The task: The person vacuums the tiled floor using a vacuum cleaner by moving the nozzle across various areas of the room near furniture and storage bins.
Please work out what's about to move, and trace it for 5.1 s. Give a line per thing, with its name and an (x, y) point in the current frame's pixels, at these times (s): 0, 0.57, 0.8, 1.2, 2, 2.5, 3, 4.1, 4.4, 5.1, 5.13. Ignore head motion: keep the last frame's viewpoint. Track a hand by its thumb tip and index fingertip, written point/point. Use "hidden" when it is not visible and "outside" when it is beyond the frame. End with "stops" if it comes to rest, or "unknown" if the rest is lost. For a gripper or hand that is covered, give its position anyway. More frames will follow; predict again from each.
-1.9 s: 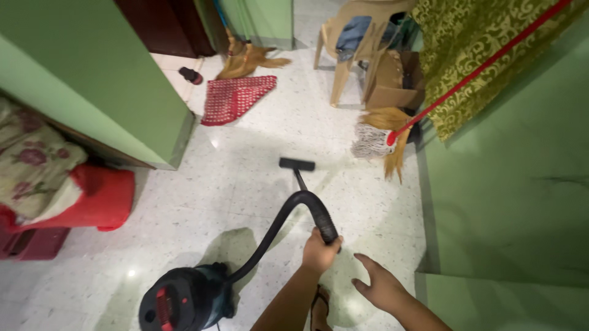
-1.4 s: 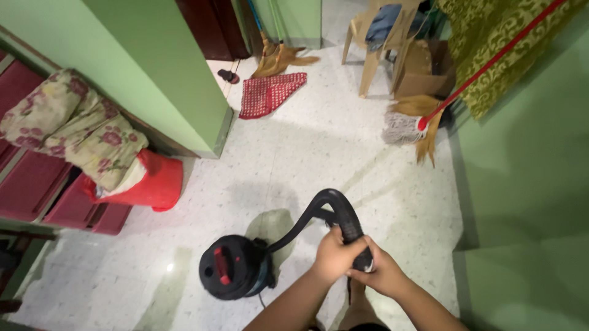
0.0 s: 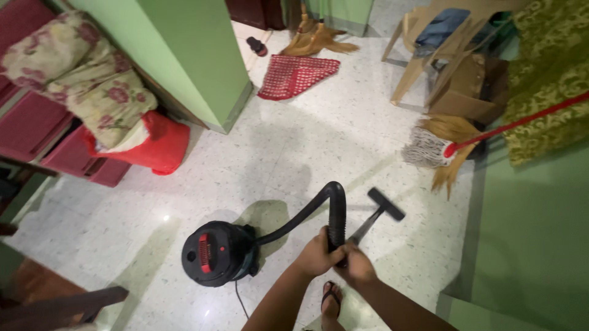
black vacuum cleaner hose with wand and floor nozzle: (337, 225) (318, 232) (294, 252) (285, 268) (344, 200) (343, 216) (288, 283) (317, 186) (320, 199) (271, 292) (269, 292)
left hand: (344, 250)/(331, 231) (326, 255)/(317, 246) (300, 283)/(292, 273) (291, 306)/(278, 289) (351, 220)/(342, 208) (357, 240)/(342, 231) (302, 329)/(281, 313) (325, 212)/(314, 202) (331, 223)/(317, 214) outside/(259, 325) outside/(258, 324)
right hand: (342, 247)/(335, 245) (321, 275)/(325, 250) (297, 303)/(303, 274) (289, 322)/(292, 300) (375, 265)/(379, 237) (341, 254)/(354, 224) (288, 324)/(292, 302) (333, 236)/(341, 213) (321, 235)/(323, 215) outside/(276, 328) outside/(275, 328)

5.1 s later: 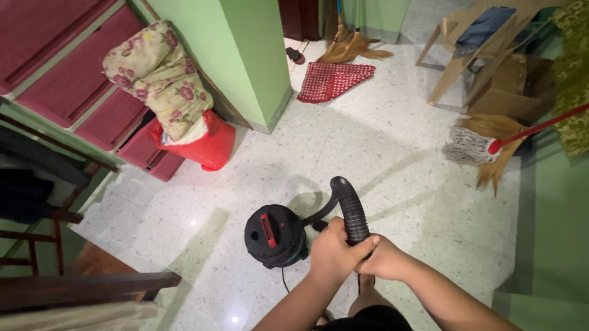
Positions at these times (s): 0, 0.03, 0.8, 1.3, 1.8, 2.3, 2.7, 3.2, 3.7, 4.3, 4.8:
black vacuum cleaner hose with wand and floor nozzle: (354, 219) (353, 219) (366, 143) (365, 144) (336, 183) (322, 178) (326, 142) (321, 144) (305, 174) (317, 148) (309, 117)
left hand: (376, 242)/(350, 238) (375, 241)/(349, 237) (384, 149)/(364, 148) (383, 150)/(366, 147) (360, 200)/(339, 201) (346, 194)/(329, 193) (346, 148)/(331, 149) (342, 154)/(327, 155) (324, 189)/(308, 193) (340, 157)/(324, 160) (327, 112)/(315, 119)
right hand: (354, 266)/(352, 259) (354, 266)/(352, 259) (366, 173)/(366, 164) (369, 172)/(364, 169) (348, 230)/(348, 225) (344, 217)/(341, 210) (341, 171)/(337, 167) (337, 175)/(332, 172) (326, 217)/(322, 212) (344, 174)/(337, 171) (324, 121)/(327, 128)

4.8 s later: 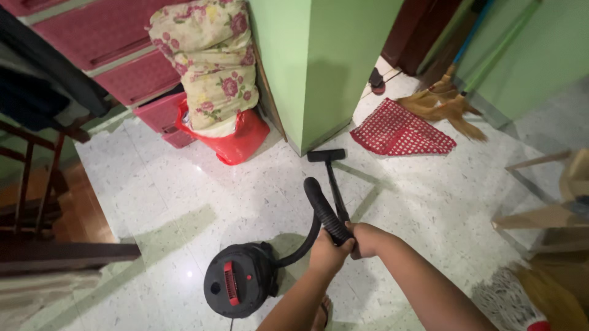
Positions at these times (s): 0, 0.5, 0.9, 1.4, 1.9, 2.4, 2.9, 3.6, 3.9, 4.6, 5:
black vacuum cleaner hose with wand and floor nozzle: (330, 219) (313, 239) (310, 301) (319, 274) (317, 206) (323, 226) (300, 298) (339, 223) (348, 195) (341, 226) (324, 284)
left hand: (352, 242)/(334, 235) (336, 262)/(318, 257) outside/(314, 322) (341, 316)/(330, 293) (344, 218)/(332, 217) (350, 248)/(332, 241) outside/(298, 319) (354, 248)/(336, 230) (363, 207)/(344, 197) (352, 258)/(334, 238) outside/(309, 304)
right hand: (347, 223)/(347, 234) (342, 247)/(333, 245) outside/(329, 320) (339, 308)/(337, 293) (343, 228)/(335, 219) (339, 259)/(339, 244) outside (342, 260)/(344, 243) (351, 219)/(352, 206) (332, 266)/(337, 253) outside/(318, 318)

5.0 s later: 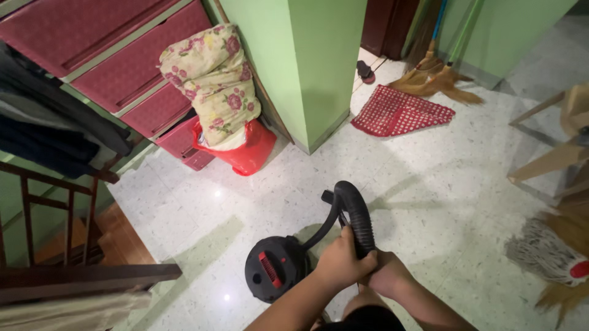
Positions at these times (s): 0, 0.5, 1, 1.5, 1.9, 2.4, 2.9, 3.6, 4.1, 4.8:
black vacuum cleaner hose with wand and floor nozzle: (360, 225) (368, 191) (370, 138) (369, 147) (370, 157) (379, 204) (374, 212) (397, 180) (319, 225) (291, 255)
left hand: (374, 257)/(351, 241) (382, 216)/(363, 200) (382, 139)/(367, 135) (385, 153)/(364, 145) (381, 173)/(363, 162) (388, 230)/(366, 211) (384, 241)/(364, 216) (411, 197)/(392, 178) (337, 247)/(316, 234) (304, 276)/(284, 274)
right hand: (357, 273)/(360, 262) (365, 230)/(364, 225) (373, 168)/(371, 169) (371, 176)/(370, 174) (367, 189)/(368, 183) (367, 252)/(368, 242) (374, 236)/(362, 237) (408, 199)/(394, 201) (332, 264)/(325, 242) (312, 307)/(307, 293)

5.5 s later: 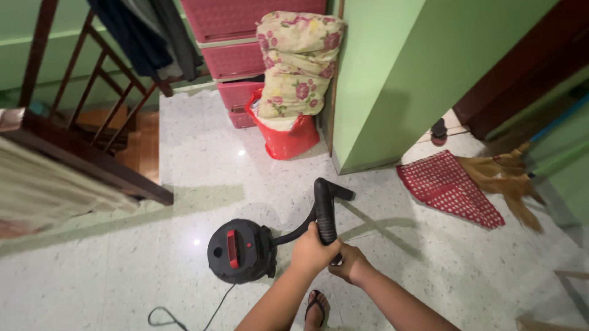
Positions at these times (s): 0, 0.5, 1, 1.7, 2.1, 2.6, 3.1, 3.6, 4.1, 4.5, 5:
black vacuum cleaner hose with wand and floor nozzle: (326, 221) (321, 233) (310, 230) (280, 205) (270, 203) (303, 175) (309, 180) (285, 217) (305, 194) (313, 186) (270, 234)
left hand: (339, 241)/(319, 233) (338, 256)/(314, 248) (327, 251)/(304, 249) (298, 223)/(283, 221) (284, 214)/(275, 218) (319, 183)/(311, 189) (329, 194)/(316, 192) (296, 234)/(286, 230) (317, 212)/(299, 203) (327, 201)/(312, 195) (281, 256)/(269, 246)
right hand: (330, 267)/(332, 253) (328, 285)/(331, 277) (331, 279)/(325, 266) (302, 229)/(305, 221) (297, 243)/(300, 221) (329, 205)/(328, 188) (330, 215)/(330, 197) (287, 260)/(301, 240) (312, 233)/(318, 222) (317, 225)/(322, 211) (273, 289)/(282, 279)

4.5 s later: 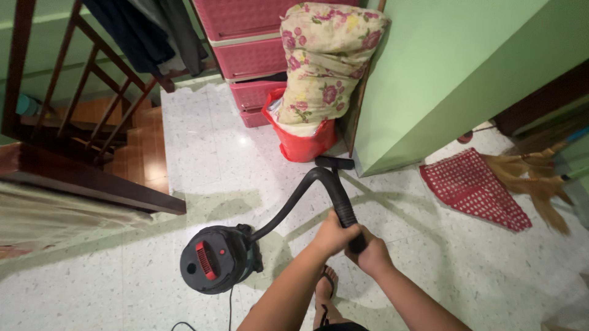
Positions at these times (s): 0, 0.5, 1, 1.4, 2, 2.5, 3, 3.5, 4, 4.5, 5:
black vacuum cleaner hose with wand and floor nozzle: (342, 206) (301, 267) (271, 266) (292, 209) (276, 234) (243, 274) (266, 211) (270, 176) (223, 218) (201, 224) (248, 170)
left hand: (360, 227)/(341, 216) (318, 301)/(301, 282) (284, 298)/(273, 282) (311, 233)/(290, 222) (296, 259)/(275, 248) (255, 306)/(234, 293) (279, 230)/(259, 227) (285, 192)/(269, 192) (231, 241)/(219, 238) (209, 244)/(196, 241) (258, 179)/(242, 183)
right hand: (347, 248)/(351, 232) (305, 324)/(313, 312) (280, 319)/(287, 302) (306, 255)/(314, 242) (288, 283)/(295, 266) outside/(267, 311) (281, 255)/(285, 242) (284, 214)/(286, 205) (243, 268)/(251, 253) (209, 285)/(222, 269) (264, 218)/(268, 209)

